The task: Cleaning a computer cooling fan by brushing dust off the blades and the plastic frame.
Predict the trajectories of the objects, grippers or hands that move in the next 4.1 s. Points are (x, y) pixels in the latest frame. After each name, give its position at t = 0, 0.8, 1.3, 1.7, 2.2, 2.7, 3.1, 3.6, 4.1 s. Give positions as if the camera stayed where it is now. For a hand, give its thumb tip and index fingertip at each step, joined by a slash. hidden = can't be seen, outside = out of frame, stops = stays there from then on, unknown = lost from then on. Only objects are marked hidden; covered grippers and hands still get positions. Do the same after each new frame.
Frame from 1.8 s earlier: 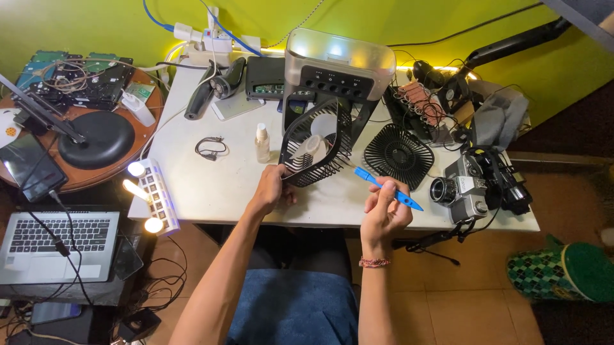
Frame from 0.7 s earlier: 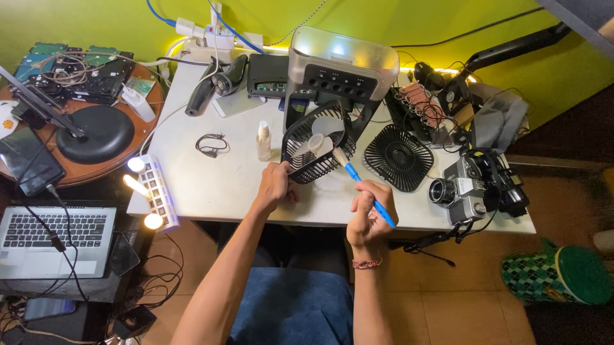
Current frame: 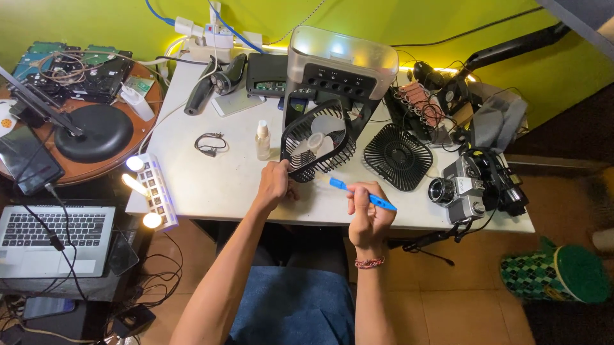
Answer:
blue-handled brush: (356, 191) (360, 185) (365, 180) (384, 187) (374, 183) (374, 178) (370, 179) (380, 181) (379, 179)
right hand: (360, 186)/(347, 189) (364, 185)/(350, 184) (369, 183)/(358, 176) (394, 188)/(380, 181) (383, 181)/(369, 179) (381, 178)/(370, 173) (376, 181)/(365, 171) (386, 183)/(380, 173) (394, 180)/(379, 174)

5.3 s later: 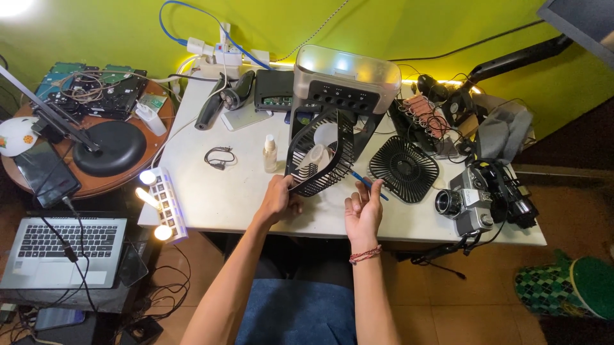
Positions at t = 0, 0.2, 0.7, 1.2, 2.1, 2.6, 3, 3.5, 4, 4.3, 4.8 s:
right hand: (381, 180)/(366, 180) (380, 179)/(364, 178) (373, 178)/(361, 175) (373, 179)/(362, 174) (376, 179)/(365, 175) (383, 182)/(370, 180) (380, 183)/(365, 179) (378, 180)/(363, 179) (377, 181)/(363, 179) (369, 179)/(359, 176) (387, 192)/(379, 182)

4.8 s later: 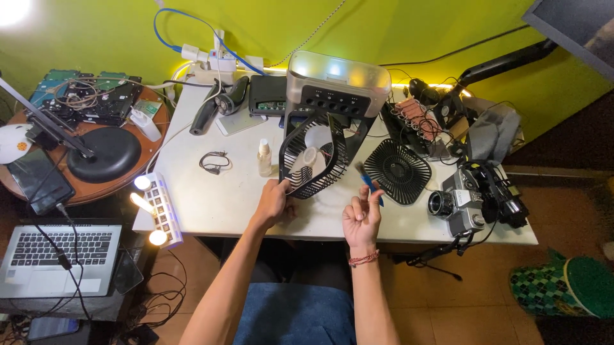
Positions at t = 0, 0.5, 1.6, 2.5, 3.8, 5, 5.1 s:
left hand: (294, 190)/(297, 201) (295, 186)/(298, 195) (293, 184)/(296, 190) (286, 158)/(295, 178) (309, 172)/(287, 146) stops
right hand: (382, 192)/(374, 182) (381, 189)/(374, 186) (374, 193)/(365, 190) (374, 188)/(368, 182) (371, 175)/(363, 173) (360, 171)/(351, 174) (369, 173)/(358, 176)

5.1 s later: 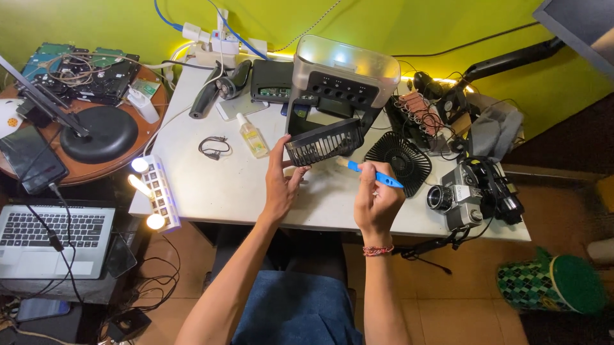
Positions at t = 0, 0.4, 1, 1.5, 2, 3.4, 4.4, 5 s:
blue-handled brush: (369, 172) (353, 174) (354, 176) (348, 177) (337, 180) (349, 184) (350, 176) (363, 180)
right hand: (371, 166)/(359, 169) (351, 167)/(342, 172) (355, 169)/(344, 170) (346, 171)/(337, 175) (334, 175)/(325, 179) (349, 177)/(339, 184) (349, 171)/(339, 174) (364, 175)/(352, 177)

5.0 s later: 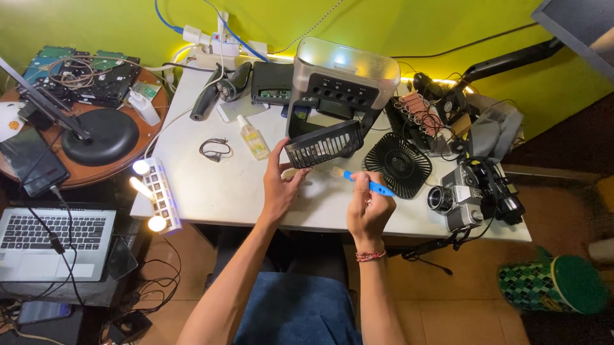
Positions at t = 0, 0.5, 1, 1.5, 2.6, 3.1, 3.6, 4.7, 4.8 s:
black fan housing with white blades: (323, 145) (324, 145) (323, 145) (324, 145) (323, 146) (317, 146) (310, 144) (316, 142) (316, 144)
blue-handled brush: (364, 181) (366, 183) (367, 184) (366, 173) (386, 181) (373, 169) (362, 169) (350, 170) (355, 175)
left hand: (309, 168)/(285, 139) (309, 168)/(286, 139) (308, 168)/(285, 139) (309, 169)/(286, 139) (310, 169)/(288, 141) (305, 173)/(283, 150) (290, 167)/(267, 136) stops
right hand: (365, 176)/(353, 179) (368, 175)/(354, 181) (369, 177)/(355, 180) (365, 175)/(361, 168) (393, 178)/(378, 176) (375, 173)/(367, 159) (364, 170)/(354, 160) (347, 168)/(338, 161) (356, 171)/(342, 170)

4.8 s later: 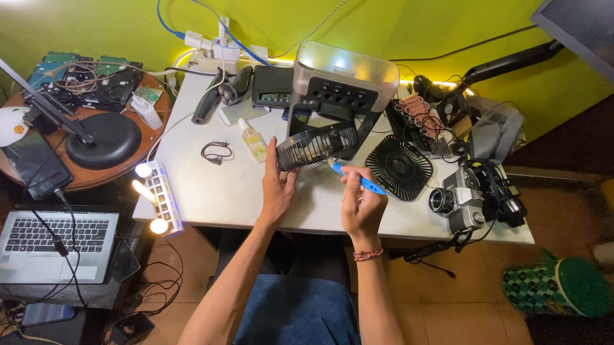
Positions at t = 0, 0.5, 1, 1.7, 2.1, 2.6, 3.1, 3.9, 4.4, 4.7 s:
blue-handled brush: (355, 177) (359, 174) (352, 176) (363, 165) (366, 171) (371, 168) (375, 168) (383, 168) (378, 170) (353, 172)
left hand: (295, 169)/(271, 138) (296, 170)/(276, 141) (295, 172)/(276, 143) (298, 167)/(271, 139) (295, 169)/(276, 144) (297, 170)/(278, 145) (297, 170)/(278, 146) (292, 175)/(281, 148) (295, 171)/(278, 145) (298, 162)/(272, 142)
right hand: (356, 173)/(342, 172) (360, 169)/(345, 169) (355, 171)/(339, 171) (365, 167)/(354, 154) (371, 169)/(356, 164) (376, 168)/(362, 159) (379, 168)/(368, 158) (390, 163)/(371, 164) (384, 167)/(366, 166) (355, 172)/(343, 163)

